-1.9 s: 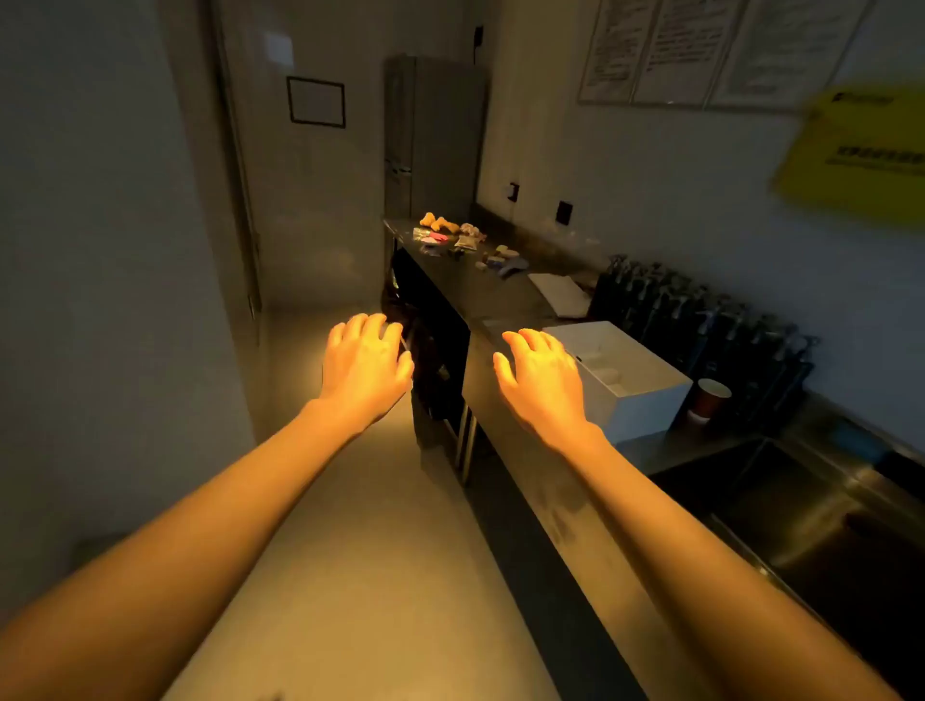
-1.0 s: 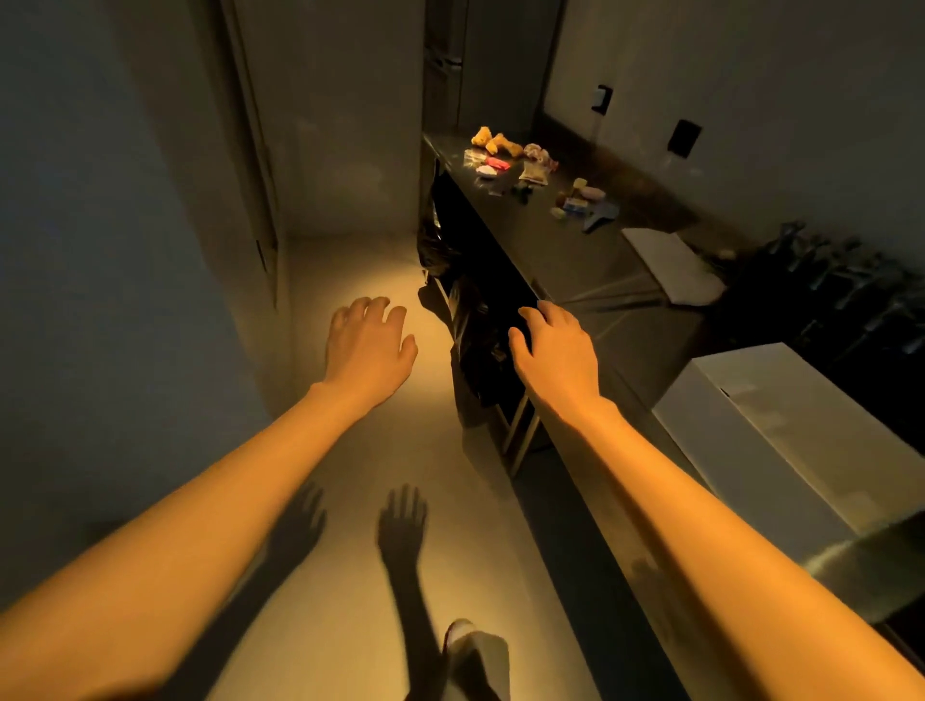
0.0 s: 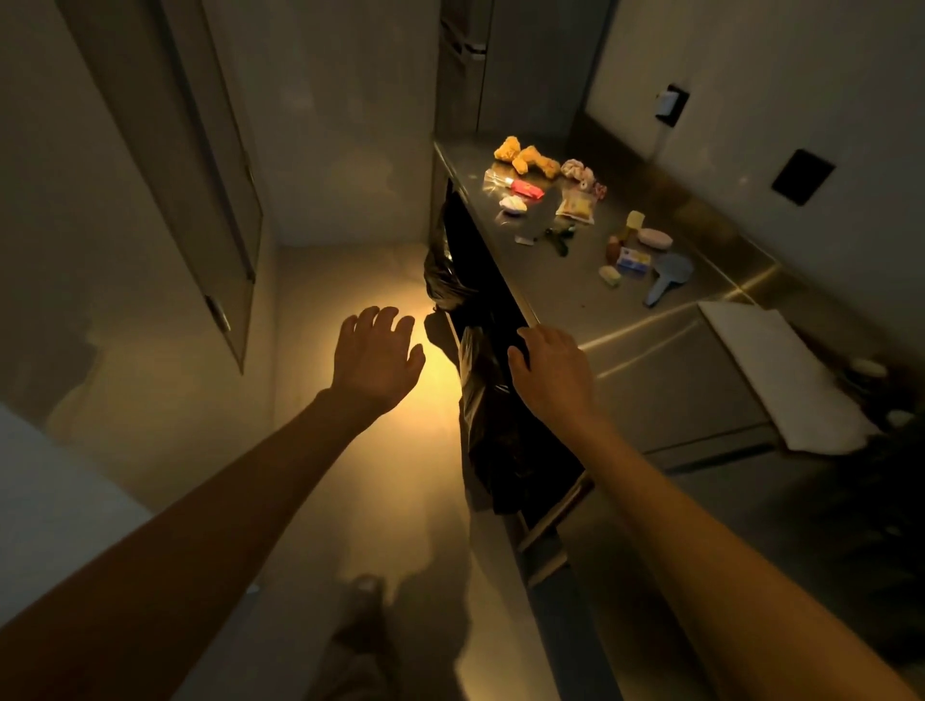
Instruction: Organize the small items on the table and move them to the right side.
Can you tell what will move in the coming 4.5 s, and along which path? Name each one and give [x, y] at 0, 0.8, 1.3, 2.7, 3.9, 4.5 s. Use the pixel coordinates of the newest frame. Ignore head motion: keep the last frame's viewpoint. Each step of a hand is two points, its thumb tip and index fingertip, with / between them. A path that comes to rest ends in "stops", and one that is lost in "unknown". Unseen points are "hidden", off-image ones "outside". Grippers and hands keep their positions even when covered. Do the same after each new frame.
small pastel pouch: [513, 205] [513, 205] [513, 205] [522, 213] [556, 257] [589, 305]
bunch of keys with dark strap and tag: [555, 237] [555, 237] [555, 237] [554, 248] [570, 285] [611, 346]
left hand: [419, 342]/[407, 316] [409, 227]/[406, 217] [479, 187]/[478, 182] [527, 210]/[527, 214] [559, 259]/[565, 259] [590, 309]/[597, 309]
right hand: [517, 344]/[524, 329] [468, 234]/[475, 236] [520, 207]/[525, 213] [547, 224]/[564, 223] [562, 279]/[578, 274] [612, 339]/[630, 337]

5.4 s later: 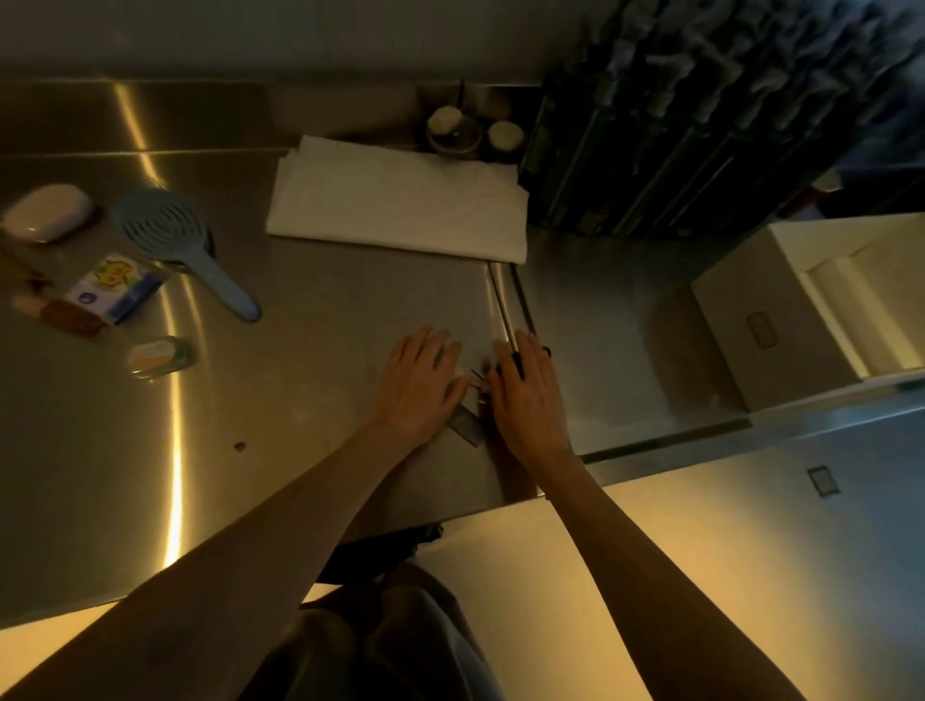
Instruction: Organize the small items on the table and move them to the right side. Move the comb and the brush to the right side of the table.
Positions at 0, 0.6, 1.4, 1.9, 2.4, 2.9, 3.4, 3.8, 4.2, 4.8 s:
small pastel pouch: [370, 397] [446, 376] stops
bunch of keys with dark strap and tag: [488, 390] [510, 384] stops
small cartoon tissue pack: [113, 288] [113, 288] [113, 288] [118, 285] [145, 295] [225, 341] [334, 391] [362, 408] stops
small clear plastic case: [158, 356] [158, 356] [158, 356] [147, 360] [196, 364] [297, 400] hidden hidden hidden [444, 440]
left hand: [464, 375]/[450, 352] [284, 302]/[273, 275] [59, 333]/[48, 294] [116, 309]/[110, 257] [140, 321]/[140, 278] [224, 369]/[215, 331] [336, 418]/[323, 379] [368, 438]/[350, 396] [361, 417]/[345, 378] [201, 273]/[173, 228]
right hand: [494, 373]/[505, 343] [365, 286]/[370, 263] [118, 333]/[142, 302] [114, 359]/[151, 328] [171, 355]/[205, 336] [275, 391]/[300, 368] [374, 429]/[392, 404] [405, 448]/[417, 415] [390, 411]/[397, 378] [277, 259]/[281, 238]

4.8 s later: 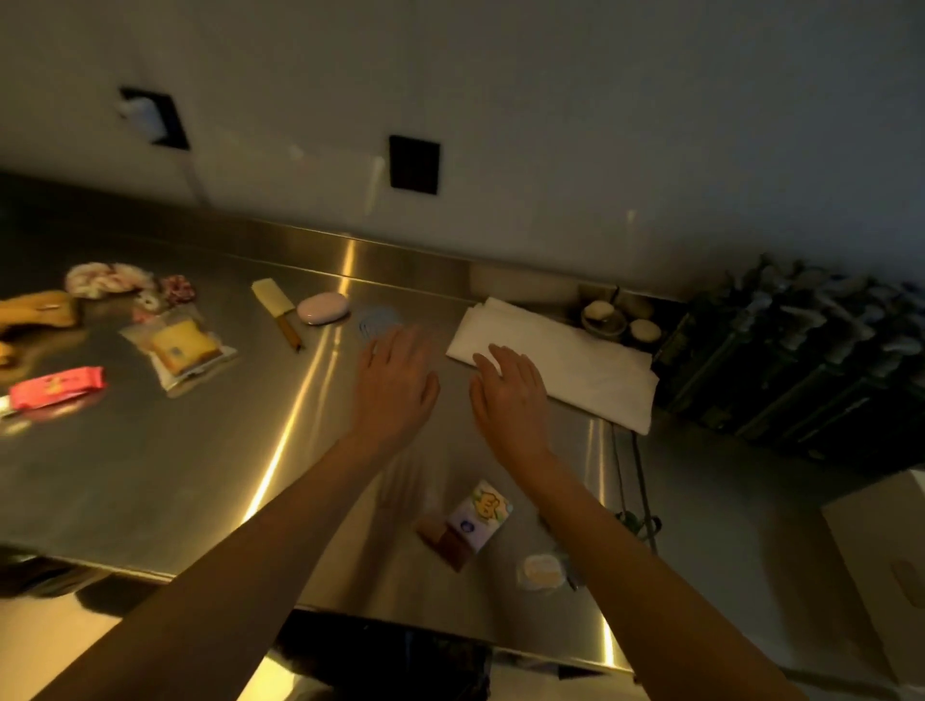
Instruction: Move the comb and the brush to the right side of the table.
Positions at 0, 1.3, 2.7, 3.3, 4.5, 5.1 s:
cream comb with wooden handle: [277, 311] [277, 307] [282, 332] [283, 311] [553, 383] [581, 477]
blue hairbrush: [380, 324] [394, 349] [381, 355] [375, 339] [634, 421] [660, 512]
left hand: [430, 372]/[421, 341] [313, 332]/[278, 314] [262, 346]/[256, 336] [254, 324]/[251, 310] [523, 410]/[518, 390] [565, 505]/[559, 482]
right hand: [480, 378]/[481, 364] [389, 377]/[414, 359] [377, 382]/[397, 372] [372, 367]/[389, 359] [636, 478]/[663, 465] [670, 555]/[688, 550]

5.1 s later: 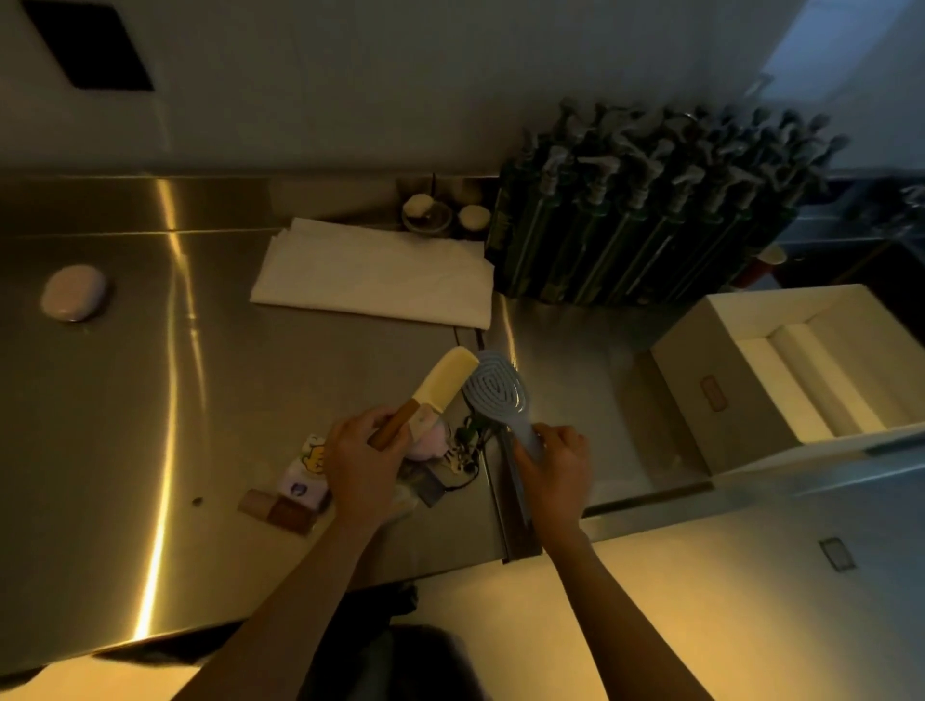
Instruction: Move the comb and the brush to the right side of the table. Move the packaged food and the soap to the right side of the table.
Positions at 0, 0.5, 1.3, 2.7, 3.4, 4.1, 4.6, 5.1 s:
cream comb with wooden handle: [426, 395] [416, 390] [407, 380] stops
blue hairbrush: [506, 405] [498, 403] hidden hidden hidden [476, 396] stops
packaged toast slice: outside outside outside outside outside [176, 394] [267, 408] [274, 411]
pink oval soap: [74, 292] [74, 292] [74, 292] [73, 293] [107, 313] [273, 366] [353, 392] [357, 394]
left hand: [404, 432]/[393, 411] [408, 431]/[401, 414] [292, 316]/[272, 275] outside outside [199, 389]/[197, 364] [290, 408]/[285, 380] [245, 380]/[241, 361]
right hand: [517, 443]/[533, 432] [501, 444]/[523, 425] [379, 301]/[391, 259] [29, 317]/[44, 287] [65, 319]/[84, 301] [240, 373]/[261, 351] [324, 398]/[345, 375] [289, 368]/[305, 357]

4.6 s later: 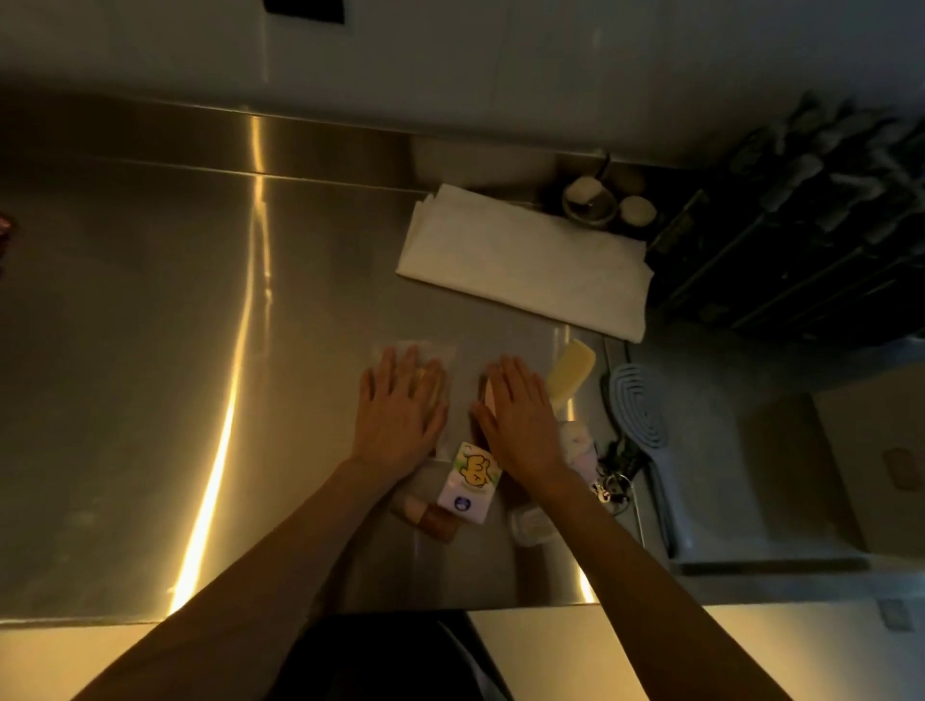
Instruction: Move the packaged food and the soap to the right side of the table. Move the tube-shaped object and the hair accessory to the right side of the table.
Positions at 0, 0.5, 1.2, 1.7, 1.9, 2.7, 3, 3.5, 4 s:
red wet wipes pack: outside outside outside outside outside outside [75, 399] [286, 385] [329, 381]
clear tube with white cap: outside outside outside outside outside outside outside [204, 414] [281, 418]
left hand: [442, 403]/[430, 367] [417, 374]/[402, 347] [32, 423]/[26, 407] outside outside outside outside [209, 407]/[214, 385] [289, 412]/[283, 386]
right hand: [479, 398]/[492, 373] [464, 370]/[468, 354] [169, 349]/[178, 326] outside outside outside [25, 408]/[65, 382] [258, 389]/[281, 363] [321, 383]/[341, 360]

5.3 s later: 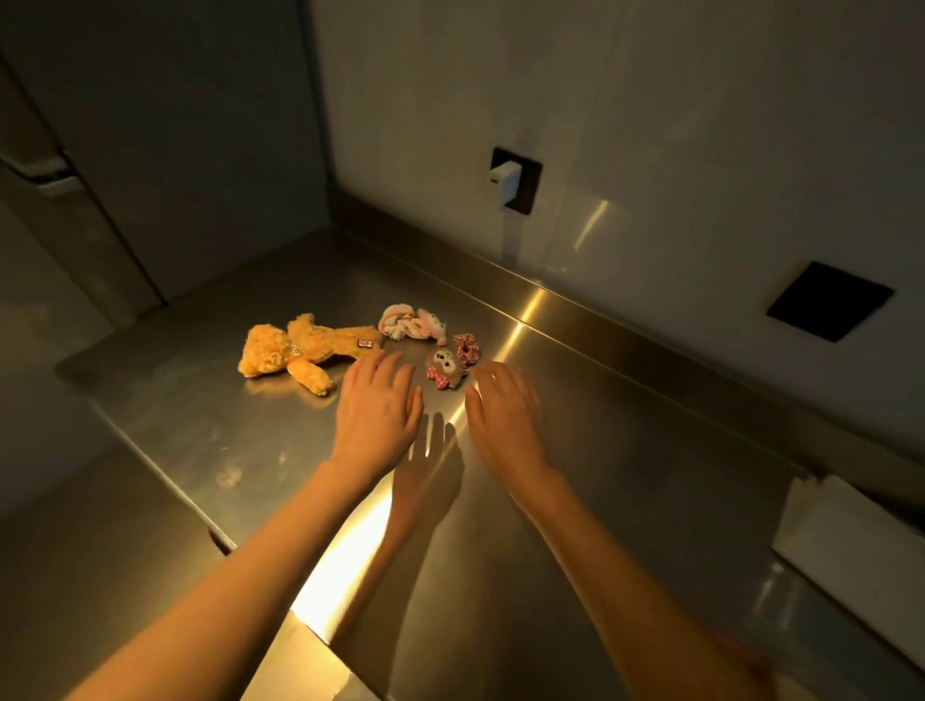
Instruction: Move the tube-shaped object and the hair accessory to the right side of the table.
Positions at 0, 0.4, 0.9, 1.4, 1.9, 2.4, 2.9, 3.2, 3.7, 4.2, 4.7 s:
pale pink plush scrunchie: [412, 322] [412, 322] [416, 322] [444, 355] [559, 440] [661, 500] [713, 557] [719, 580] [739, 596] [726, 596] [726, 596]
red checked scrunchie with plush face: [452, 360] [452, 360] [451, 351] [505, 394] [626, 471] [743, 535] [789, 583] [802, 607] [822, 623] [826, 638] [832, 660]
left hand: [419, 387]/[405, 373] [408, 330]/[405, 319] [436, 327]/[437, 315] [459, 364]/[463, 352] [578, 457]/[578, 434] [688, 524]/[675, 495] [739, 582]/[727, 548] [746, 610]/[733, 570] [767, 619]/[740, 571] [675, 477]/[654, 444] [383, 459]/[370, 439]
right hand: [474, 384]/[473, 370] [435, 344]/[447, 323] [435, 355]/[446, 342] [488, 400]/[502, 386] [609, 485]/[622, 458] [724, 550]/[735, 511] [778, 605]/[776, 562] [785, 622]/[791, 583] [802, 633]/[801, 591] [757, 488]/[749, 467] [476, 444]/[475, 422]

